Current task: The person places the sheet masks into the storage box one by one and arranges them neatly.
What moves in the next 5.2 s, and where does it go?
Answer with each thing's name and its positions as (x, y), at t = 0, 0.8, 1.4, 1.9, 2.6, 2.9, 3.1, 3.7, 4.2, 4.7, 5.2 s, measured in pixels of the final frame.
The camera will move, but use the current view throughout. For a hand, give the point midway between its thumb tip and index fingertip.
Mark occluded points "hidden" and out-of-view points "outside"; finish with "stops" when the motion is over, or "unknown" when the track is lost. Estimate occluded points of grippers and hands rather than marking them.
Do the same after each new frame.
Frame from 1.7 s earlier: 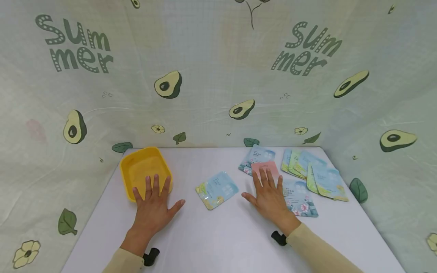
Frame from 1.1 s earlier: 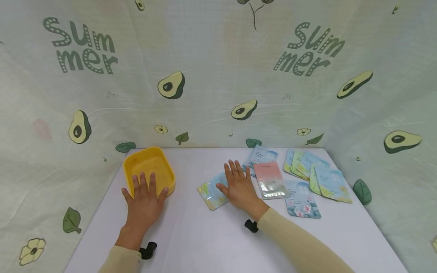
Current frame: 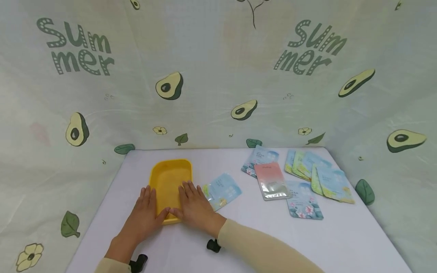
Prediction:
yellow plastic storage box: (171, 191) (202, 191) (206, 193) (198, 193) stops
blue and yellow sheet mask packet: (221, 192) (233, 188) (239, 186) (239, 186) (239, 186) (239, 186) (239, 186) (239, 187) (240, 196) stops
left hand: (159, 202) (195, 203) (197, 203) (184, 202) unknown
right hand: (175, 199) (215, 198) (216, 203) (209, 201) (211, 199) (228, 188) (237, 185) (232, 194) (238, 199) (239, 189) (240, 189)

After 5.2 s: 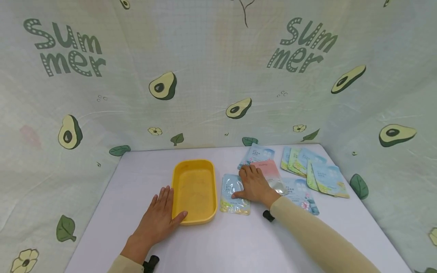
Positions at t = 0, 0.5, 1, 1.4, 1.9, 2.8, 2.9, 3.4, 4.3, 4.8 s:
blue and yellow sheet mask packet: (236, 194) (239, 188) (244, 189) (239, 189) (237, 189) (236, 169) (228, 164) (194, 178) (192, 187) (195, 189)
right hand: (237, 187) (241, 182) (244, 180) (246, 180) (244, 183) (241, 163) (233, 158) (199, 170) (196, 180) (200, 174)

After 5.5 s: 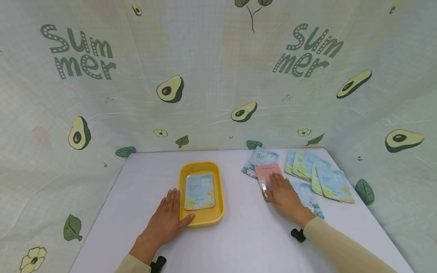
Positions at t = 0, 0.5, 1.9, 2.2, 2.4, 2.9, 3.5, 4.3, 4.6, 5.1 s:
pink and silver sheet mask packet: (272, 182) (263, 184) (255, 186) (255, 186) (256, 186) (254, 182) (254, 184) (249, 175) (235, 173) (207, 183)
right hand: (270, 184) (264, 199) (255, 179) (255, 181) (254, 179) (259, 173) (260, 177) (256, 167) (241, 164) (211, 175)

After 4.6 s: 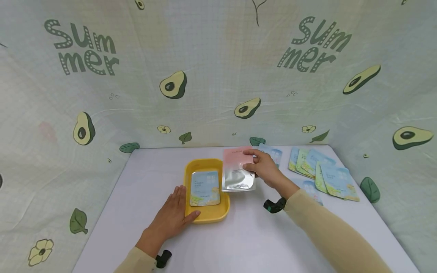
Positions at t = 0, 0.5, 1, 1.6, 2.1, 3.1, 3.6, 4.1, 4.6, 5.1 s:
pink and silver sheet mask packet: (238, 170) (209, 180) (203, 186) (203, 188) stops
blue lotus sheet mask packet: (268, 157) (268, 157) (268, 157) (268, 157) (268, 157) (268, 160) (266, 161) (266, 170) (265, 179) (266, 179)
right hand: (244, 161) (214, 171) (207, 175) (209, 177) (213, 175) (261, 168) (256, 177) (260, 191) (264, 188) (265, 175)

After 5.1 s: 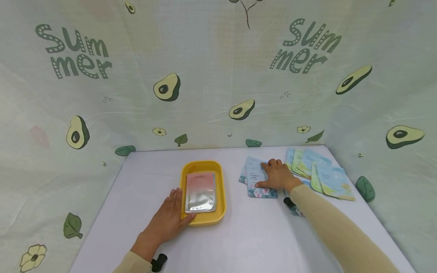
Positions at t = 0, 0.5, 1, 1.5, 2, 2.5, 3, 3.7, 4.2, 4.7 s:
blue lotus sheet mask packet: (262, 180) (262, 183) (263, 183) (262, 186) (260, 184) (258, 182) (257, 177) (245, 169) (217, 174) (201, 183)
right hand: (261, 176) (262, 176) (265, 175) (266, 172) (265, 171) (263, 176) (265, 169) (254, 162) (223, 165) (206, 174)

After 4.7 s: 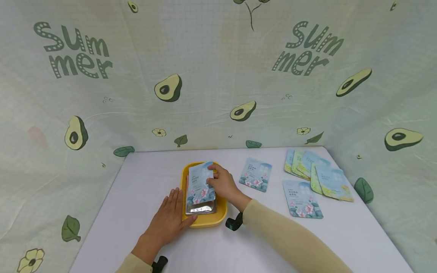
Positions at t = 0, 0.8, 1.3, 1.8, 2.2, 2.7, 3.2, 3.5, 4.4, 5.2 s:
blue lotus sheet mask packet: (201, 184) (200, 190) (202, 194) stops
blue lotus sheet mask packet: (255, 174) (255, 174) (255, 174) (255, 174) (256, 174) (260, 181) (261, 182) (261, 182) (260, 182) (258, 178)
right hand: (207, 175) (203, 180) (213, 174) (247, 175) (249, 186) (256, 196) (268, 177) (265, 174) (264, 178) (261, 170)

